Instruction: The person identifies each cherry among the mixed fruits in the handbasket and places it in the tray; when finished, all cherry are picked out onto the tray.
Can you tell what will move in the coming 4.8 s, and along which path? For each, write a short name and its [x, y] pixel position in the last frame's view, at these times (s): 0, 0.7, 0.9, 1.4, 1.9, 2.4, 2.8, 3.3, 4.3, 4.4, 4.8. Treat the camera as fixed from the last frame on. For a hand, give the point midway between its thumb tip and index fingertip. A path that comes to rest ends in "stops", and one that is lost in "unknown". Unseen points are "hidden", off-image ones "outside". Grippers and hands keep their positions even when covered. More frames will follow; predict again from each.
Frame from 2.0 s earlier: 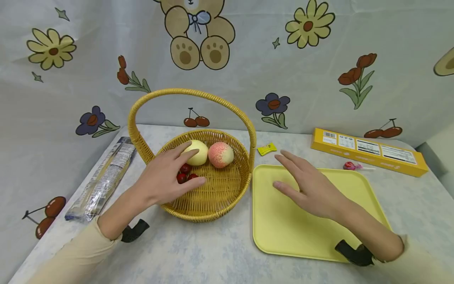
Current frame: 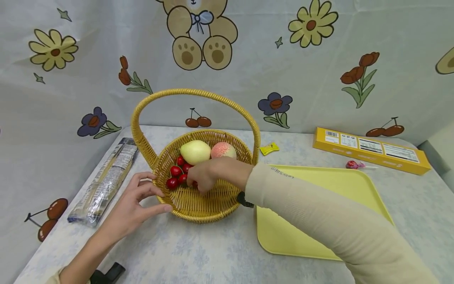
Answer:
red cherry: [194, 183] [194, 176] [196, 178] [229, 184] [270, 193] [282, 198] stops
right hand: [197, 191] [194, 182] [196, 183] [224, 191] [270, 199] [280, 203] [282, 204] [275, 198] [186, 186] [185, 185] [185, 190]

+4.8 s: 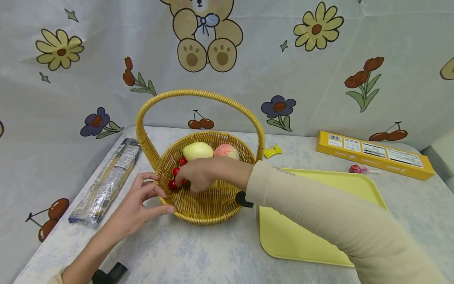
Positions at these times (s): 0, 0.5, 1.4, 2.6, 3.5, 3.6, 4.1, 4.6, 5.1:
red cherry: [184, 183] [185, 185] [185, 188] [276, 186] [300, 202] stops
right hand: [187, 191] [193, 193] [188, 197] [276, 195] [301, 206] [301, 205] [298, 201] [259, 194] [207, 180]

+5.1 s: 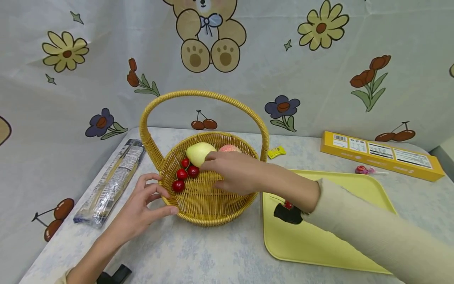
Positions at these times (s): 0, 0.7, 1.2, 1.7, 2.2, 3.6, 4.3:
red cherry: [193, 171] [193, 171] [193, 180] [201, 184] [203, 187] [231, 194] [304, 201]
right hand: [210, 181] [193, 182] [196, 186] [203, 186] [205, 189] [235, 197] [305, 204]

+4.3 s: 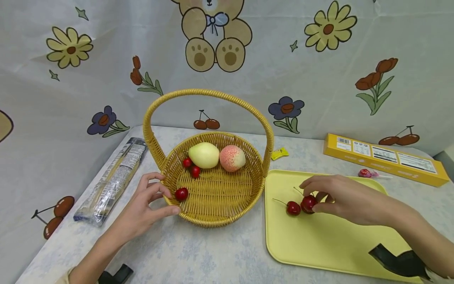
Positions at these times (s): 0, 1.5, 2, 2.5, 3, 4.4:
red cherry: [309, 204] hidden [321, 209] stops
red cherry: [182, 193] [182, 193] [182, 193] [182, 193] [179, 193] [237, 185]
right hand: [309, 207] [301, 203] [236, 191] [192, 194] [189, 200] [237, 193]

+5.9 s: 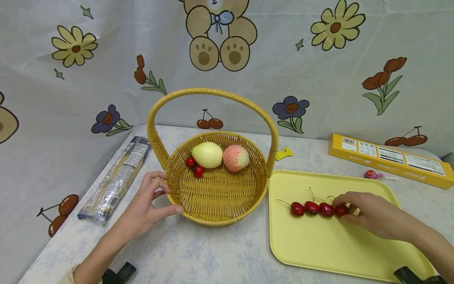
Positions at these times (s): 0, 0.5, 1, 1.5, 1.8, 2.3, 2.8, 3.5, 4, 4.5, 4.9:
red cherry: [199, 171] [199, 171] [199, 171] [199, 171] [199, 171] hidden hidden [209, 176] [248, 176] [306, 200] [315, 210]
right hand: [341, 216] [345, 210] [277, 196] [208, 182] [197, 176] [194, 180] [205, 187] [205, 185] [245, 183] [302, 209] [312, 217]

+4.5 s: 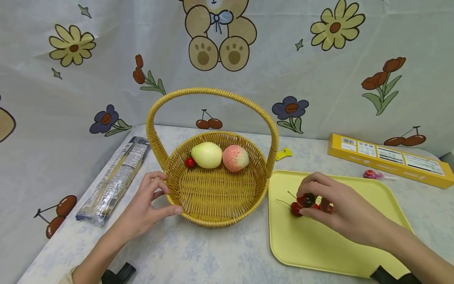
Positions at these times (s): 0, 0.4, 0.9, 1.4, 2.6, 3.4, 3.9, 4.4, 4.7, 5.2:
red cherry: [306, 200] [315, 210] [312, 220] [311, 223] hidden hidden hidden hidden hidden [314, 228]
red cherry: [190, 163] [190, 163] [190, 163] [190, 163] [190, 163] hidden hidden hidden [192, 174] [214, 167]
right hand: [302, 209] [312, 218] [310, 227] [311, 227] [218, 180] [187, 174] [195, 180] [199, 181] [196, 180] [207, 169]

